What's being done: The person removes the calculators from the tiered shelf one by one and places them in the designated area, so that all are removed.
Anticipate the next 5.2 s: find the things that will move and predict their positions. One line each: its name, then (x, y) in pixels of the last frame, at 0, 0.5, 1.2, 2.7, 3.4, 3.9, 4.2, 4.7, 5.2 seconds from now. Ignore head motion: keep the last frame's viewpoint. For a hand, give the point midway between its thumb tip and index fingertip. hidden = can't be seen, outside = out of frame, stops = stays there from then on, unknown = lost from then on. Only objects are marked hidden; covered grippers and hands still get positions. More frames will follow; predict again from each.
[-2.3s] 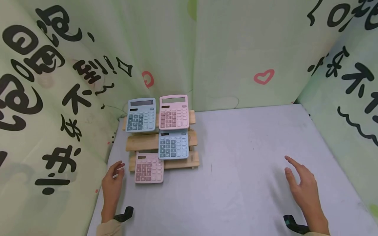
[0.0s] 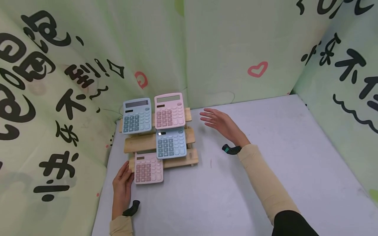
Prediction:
pink calculator: (169, 111) (169, 111) (169, 110) (170, 110) (175, 104) (190, 100) (196, 100) (206, 104) (211, 112)
right hand: (212, 111) (203, 102) (189, 100) (185, 100) (192, 93) (205, 89) (211, 88) (220, 95) (225, 103)

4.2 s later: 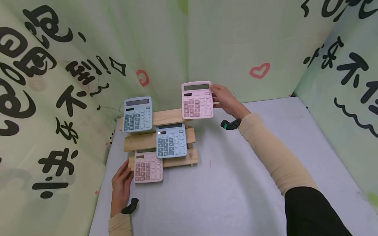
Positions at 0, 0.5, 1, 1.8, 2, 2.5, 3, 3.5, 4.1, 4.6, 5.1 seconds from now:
pink calculator: (197, 100) (207, 105) (212, 112) (215, 125) (214, 126) (216, 127) stops
right hand: (213, 88) (221, 95) (226, 103) (229, 115) (228, 116) (229, 117) (231, 117) (232, 118) (233, 119) (233, 119) (229, 121)

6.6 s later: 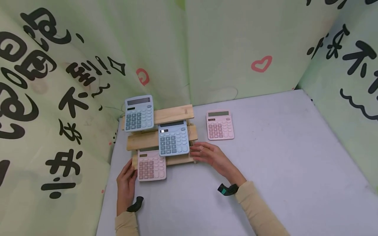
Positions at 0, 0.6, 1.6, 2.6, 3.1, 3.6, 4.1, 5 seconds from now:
blue calculator: (174, 138) (174, 138) (174, 138) (176, 141) (180, 141) (186, 140) (194, 136) (214, 128)
right hand: (201, 145) (195, 144) (191, 144) (195, 148) (199, 147) (206, 145) (215, 142) (234, 135)

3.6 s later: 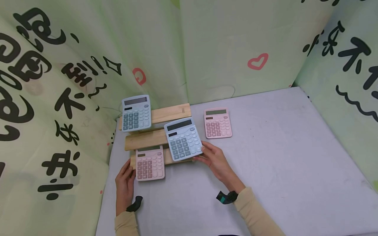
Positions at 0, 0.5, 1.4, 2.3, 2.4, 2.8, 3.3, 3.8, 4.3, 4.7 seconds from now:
blue calculator: (184, 139) (192, 135) (212, 126) (231, 122) (234, 122) (239, 119) (244, 118) stops
right hand: (204, 144) (213, 140) (231, 133) (250, 130) (252, 129) (257, 127) (262, 125) stops

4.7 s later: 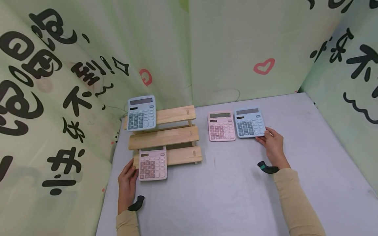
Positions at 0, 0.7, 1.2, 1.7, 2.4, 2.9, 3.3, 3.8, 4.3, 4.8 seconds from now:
right hand: (268, 128) (269, 128) (268, 129) (268, 130) (262, 133) (244, 139) (224, 152) (210, 159) (206, 162) (202, 160)

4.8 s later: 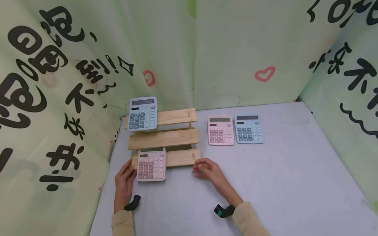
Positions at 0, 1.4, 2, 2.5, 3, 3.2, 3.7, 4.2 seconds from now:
blue calculator: (143, 113) (143, 113) (143, 113) (144, 109) (163, 103) stops
right hand: (201, 163) (165, 133) (160, 128) (160, 126) (185, 107) (191, 105) (196, 100) (193, 103)

